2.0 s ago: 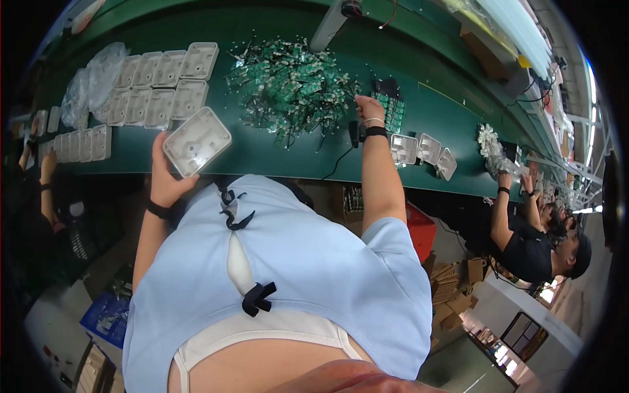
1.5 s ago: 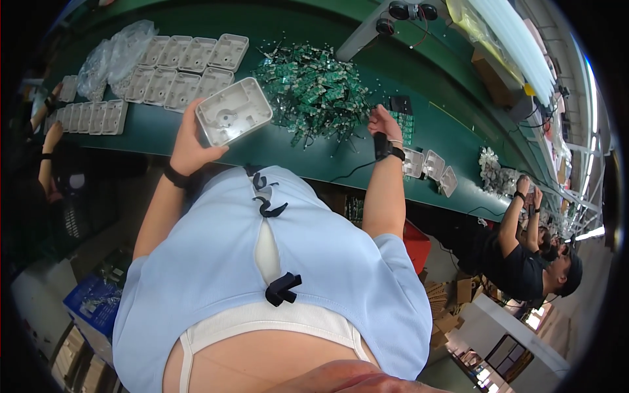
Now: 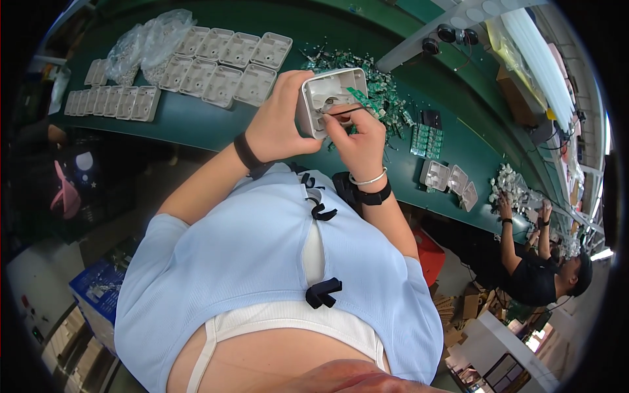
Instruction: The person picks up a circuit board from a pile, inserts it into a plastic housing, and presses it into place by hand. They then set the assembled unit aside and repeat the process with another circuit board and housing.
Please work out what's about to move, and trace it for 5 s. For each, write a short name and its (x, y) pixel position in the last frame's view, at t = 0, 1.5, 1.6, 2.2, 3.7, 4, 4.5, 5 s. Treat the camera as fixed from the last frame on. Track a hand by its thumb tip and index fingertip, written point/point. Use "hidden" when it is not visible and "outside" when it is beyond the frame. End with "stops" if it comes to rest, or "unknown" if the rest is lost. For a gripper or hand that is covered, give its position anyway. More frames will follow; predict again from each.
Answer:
white plastic housing: (332, 100) (324, 108) (326, 109) (369, 152) (423, 170) stops
white plastic housing: (255, 84) (255, 84) (255, 84) (255, 84) (254, 83) (259, 100) (262, 115) (298, 95)
green circuit board with wire: (364, 101) (319, 142) (321, 145) (362, 175) (418, 185) stops
green circuit board with wire: hidden hidden hidden hidden hidden (346, 151) (362, 147) (351, 109)
left hand: (315, 135)/(313, 75) (305, 139)/(304, 81) (306, 140)/(306, 82) (350, 167)/(370, 125) (264, 113)/(261, 103) (257, 129)/(256, 125) (256, 140)/(245, 104) (286, 126)/(276, 73)
right hand: (328, 119)/(333, 111) (330, 152)/(326, 142) (330, 154)/(326, 143) (363, 176)/(365, 170) (355, 160)/(356, 155) (356, 145)/(350, 145) (367, 144)/(362, 143) (326, 111)/(328, 106)

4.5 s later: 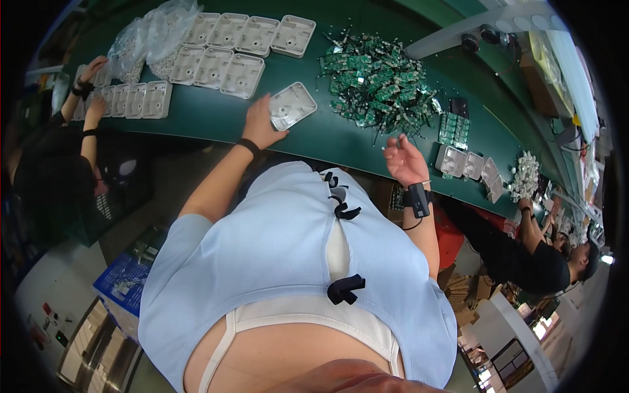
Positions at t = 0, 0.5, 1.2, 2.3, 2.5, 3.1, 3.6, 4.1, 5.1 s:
white plastic housing: (292, 106) (343, 95) (365, 112) (359, 116) (357, 114) (366, 114) (374, 112) (408, 133) (426, 151)
green circuit board with wire: (398, 141) (396, 110) (375, 102) (376, 108) (379, 111) (368, 142) (366, 145) (386, 157) (409, 166)
left hand: (285, 131)/(270, 93) (326, 124)/(314, 67) (344, 142)/(343, 83) (335, 142)/(337, 83) (334, 139)/(335, 81) (341, 137)/(345, 79) (349, 138)/(349, 77) (376, 151)/(389, 99) (398, 162)/(403, 127)
right hand: (402, 138)/(399, 137) (370, 111)/(371, 105) (359, 119)/(360, 114) (379, 122)/(384, 120) (381, 122)/(384, 119) (366, 155)/(359, 141) (373, 150)/(372, 139) (388, 154)/(392, 148) (454, 168)/(460, 163)

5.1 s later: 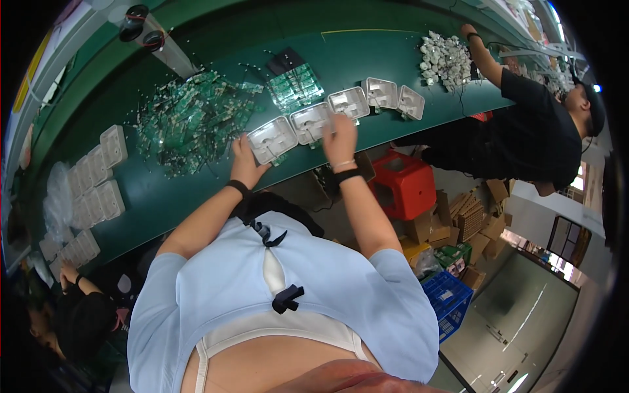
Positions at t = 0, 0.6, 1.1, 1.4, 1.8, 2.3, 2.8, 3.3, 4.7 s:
white plastic housing: (312, 123) (320, 127) (368, 128) stops
white plastic housing: (272, 140) (282, 143) (331, 136) stops
white plastic housing: (109, 199) (109, 199) (109, 199) (109, 199) (109, 199) (128, 197) (145, 202) (144, 202) (104, 214)
white plastic housing: (348, 103) (358, 111) (396, 115) (378, 124) stops
white plastic housing: (381, 93) (389, 103) (419, 105) (405, 114) stops
white plastic housing: (411, 102) (417, 106) (438, 105) (426, 109) stops
green circuit board with wire: hidden hidden hidden hidden hidden hidden (302, 141) (324, 107) (127, 173)
left hand: (267, 165)/(243, 133) (267, 172)/(252, 138) (315, 167)/(313, 139) (236, 163)/(233, 151) (131, 197)/(108, 202) (146, 209)/(128, 202) (161, 218)/(144, 205) (159, 219)/(141, 204) (139, 219)/(98, 192)
right hand: (326, 126)/(329, 115) (370, 114)/(374, 117) (409, 114)/(411, 112) (358, 123)/(359, 119) (247, 168)/(245, 164) (282, 149)/(284, 138) (312, 135)/(312, 129) (317, 114)/(317, 113) (136, 195)/(130, 196)

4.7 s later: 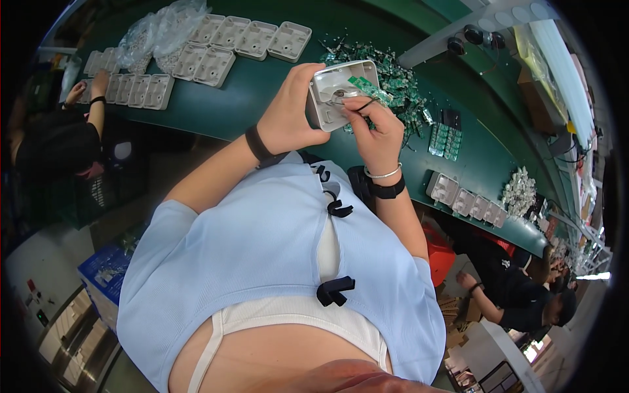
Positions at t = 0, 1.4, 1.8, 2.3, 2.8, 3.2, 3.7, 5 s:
white plastic housing: (442, 188) (442, 188) (442, 188) (442, 188) (442, 188) (442, 188) (472, 204) (483, 213)
white plastic housing: (343, 94) (336, 92) (335, 93) (309, 97) (383, 167) (426, 177) (458, 191) (470, 201)
white plastic housing: (213, 66) (213, 66) (213, 66) (213, 66) (213, 66) (239, 79) (300, 127) (328, 134)
white plastic housing: (189, 61) (189, 61) (189, 61) (189, 61) (189, 61) (214, 73) (274, 108) (285, 114)
green circuit board with wire: (371, 90) (344, 122) (337, 131) (316, 131) (373, 186) hidden hidden hidden
left hand: (324, 128)/(324, 68) (319, 127)/(318, 67) (320, 125)/(314, 67) (304, 130)/(299, 76) (224, 82)/(199, 64) (237, 98)/(213, 78) (287, 146)/(272, 127) (310, 158)/(300, 132)
right hand: (351, 110)/(349, 106) (353, 132)/(349, 124) (345, 137)/(345, 128) (321, 129)/(317, 122) (376, 187)/(373, 184) (415, 191)/(413, 188) (448, 203)/(448, 199) (444, 139)/(442, 135)

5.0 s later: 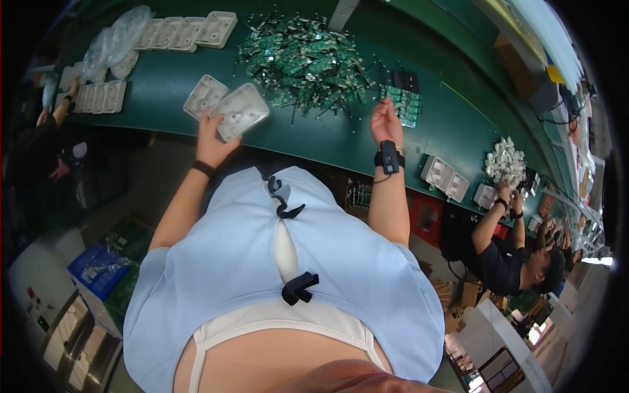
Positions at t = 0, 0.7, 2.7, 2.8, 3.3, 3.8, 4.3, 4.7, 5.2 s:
white plastic housing: (240, 111) (293, 106) (260, 114) (259, 114) (246, 102) (269, 107) (401, 157) (423, 162) (424, 161)
white plastic housing: (205, 97) (205, 97) (205, 97) (205, 97) (205, 97) (205, 97) (208, 98) (213, 99) (233, 111)
green circuit board with wire: (384, 95) (350, 109) (290, 143) (289, 143) (274, 132) (279, 137) hidden hidden hidden
left hand: (237, 139)/(223, 115) (285, 134)/(271, 75) (269, 140)/(249, 84) (268, 140)/(248, 85) (261, 130)/(238, 77) (263, 135)/(261, 83) (207, 118)/(179, 98) (212, 121)/(191, 98) (229, 135)/(212, 105)
right hand: (393, 103)/(389, 98) (308, 114)/(311, 106) (285, 148)/(282, 137) (285, 148)/(281, 137) (278, 125)/(274, 114) (290, 136)/(286, 131) (399, 177)/(396, 170) (420, 181)/(418, 172) (352, 96)/(352, 100)

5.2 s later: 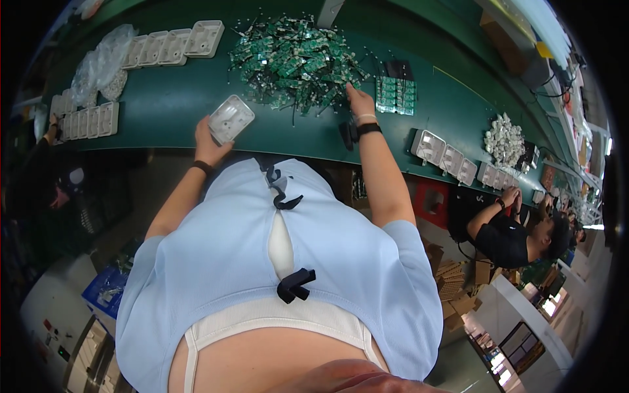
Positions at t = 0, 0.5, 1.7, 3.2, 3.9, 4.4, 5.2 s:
white plastic housing: (230, 119) (227, 118) (205, 83) (195, 86) (203, 84) (223, 83) (392, 135)
green circuit board with wire: (347, 86) (373, 73) (265, 64) (260, 84) (234, 118) (239, 118) hidden
left hand: (229, 143)/(207, 115) (227, 145)/(207, 111) (229, 115)/(204, 62) (213, 118)/(191, 60) (223, 118)/(202, 63) (230, 118)/(224, 68) (204, 62)/(193, 53)
right hand: (346, 89)/(347, 93) (374, 74)/(370, 71) (232, 91)/(232, 87) (266, 90)/(258, 79) (241, 118)/(240, 106) (241, 115)/(239, 106) (387, 156)/(384, 155)

